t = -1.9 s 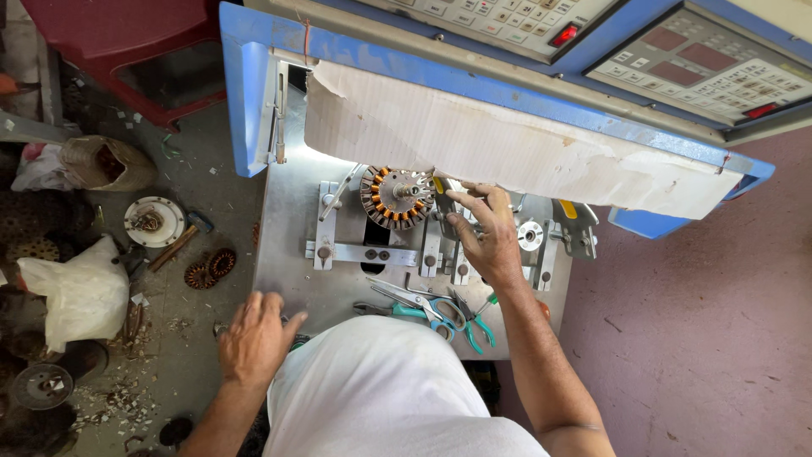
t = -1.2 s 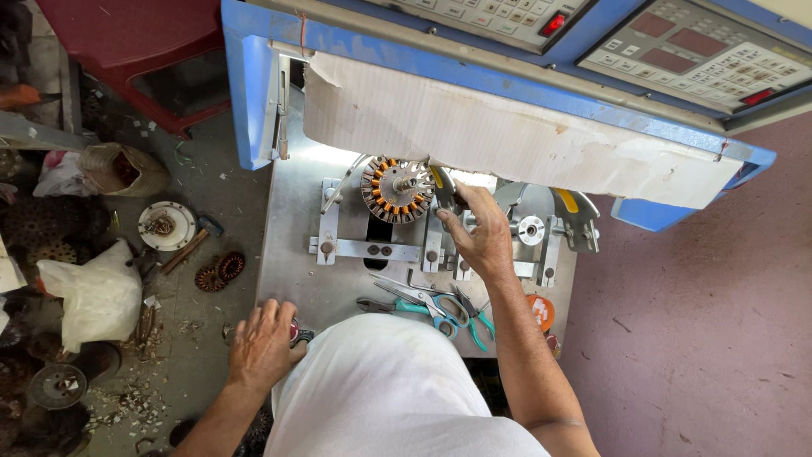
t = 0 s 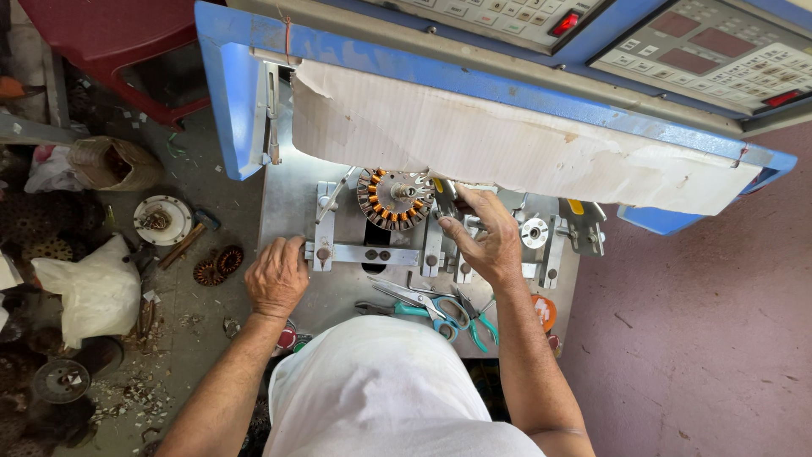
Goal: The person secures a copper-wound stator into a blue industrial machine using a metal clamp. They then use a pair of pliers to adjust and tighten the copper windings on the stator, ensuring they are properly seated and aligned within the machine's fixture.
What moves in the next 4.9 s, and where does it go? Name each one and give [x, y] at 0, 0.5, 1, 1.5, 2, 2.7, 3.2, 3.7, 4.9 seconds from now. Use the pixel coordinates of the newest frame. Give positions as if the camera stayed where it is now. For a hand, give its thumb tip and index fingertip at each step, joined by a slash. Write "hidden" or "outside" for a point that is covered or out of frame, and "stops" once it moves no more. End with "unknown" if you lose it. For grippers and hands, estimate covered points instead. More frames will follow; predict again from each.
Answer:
left hand: [296, 249]/[297, 239] [295, 252]/[298, 238] [296, 251]/[298, 241] [297, 252]/[298, 241] [295, 254]/[298, 240] [296, 254]/[300, 240] [297, 243]/[296, 234] [336, 212]/[324, 195] [340, 207]/[334, 195]

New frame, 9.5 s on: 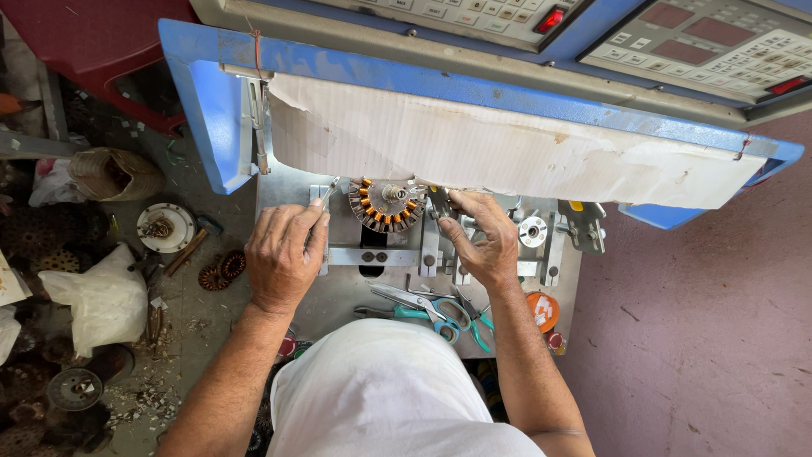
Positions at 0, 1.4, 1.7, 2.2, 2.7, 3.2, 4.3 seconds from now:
curved metal clamp with yellow label: [439, 199] [439, 200] [439, 201] [438, 201] [412, 171] [406, 161] [422, 198]
left hand: [328, 216]/[318, 205] [327, 219]/[317, 208] [328, 220]/[318, 209] [327, 220]/[318, 210] [309, 190]/[301, 180] [306, 186]/[298, 174] [307, 220]/[297, 203]
right hand: [440, 221]/[451, 193] [442, 221]/[451, 197] [441, 221]/[451, 197] [440, 222]/[450, 198] [418, 200]/[425, 174] [414, 187]/[421, 160] [427, 222]/[438, 193]

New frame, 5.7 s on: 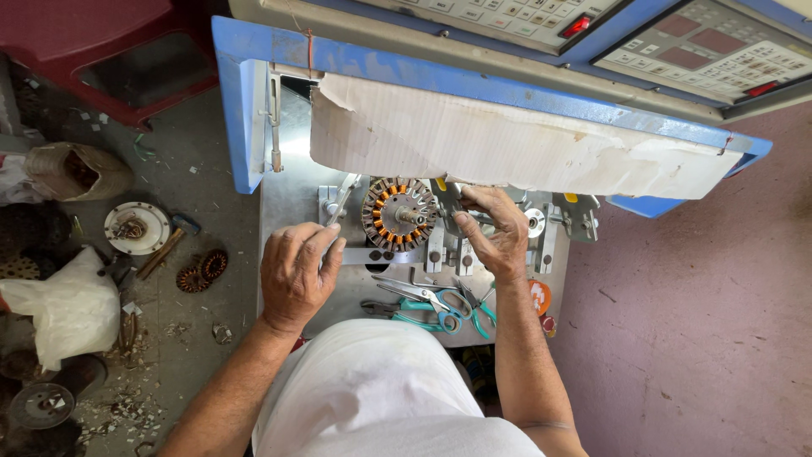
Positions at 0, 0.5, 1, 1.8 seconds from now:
left hand: [343, 239]/[334, 224] [356, 260]/[352, 248] [352, 267]/[349, 251] [320, 303]/[306, 289]

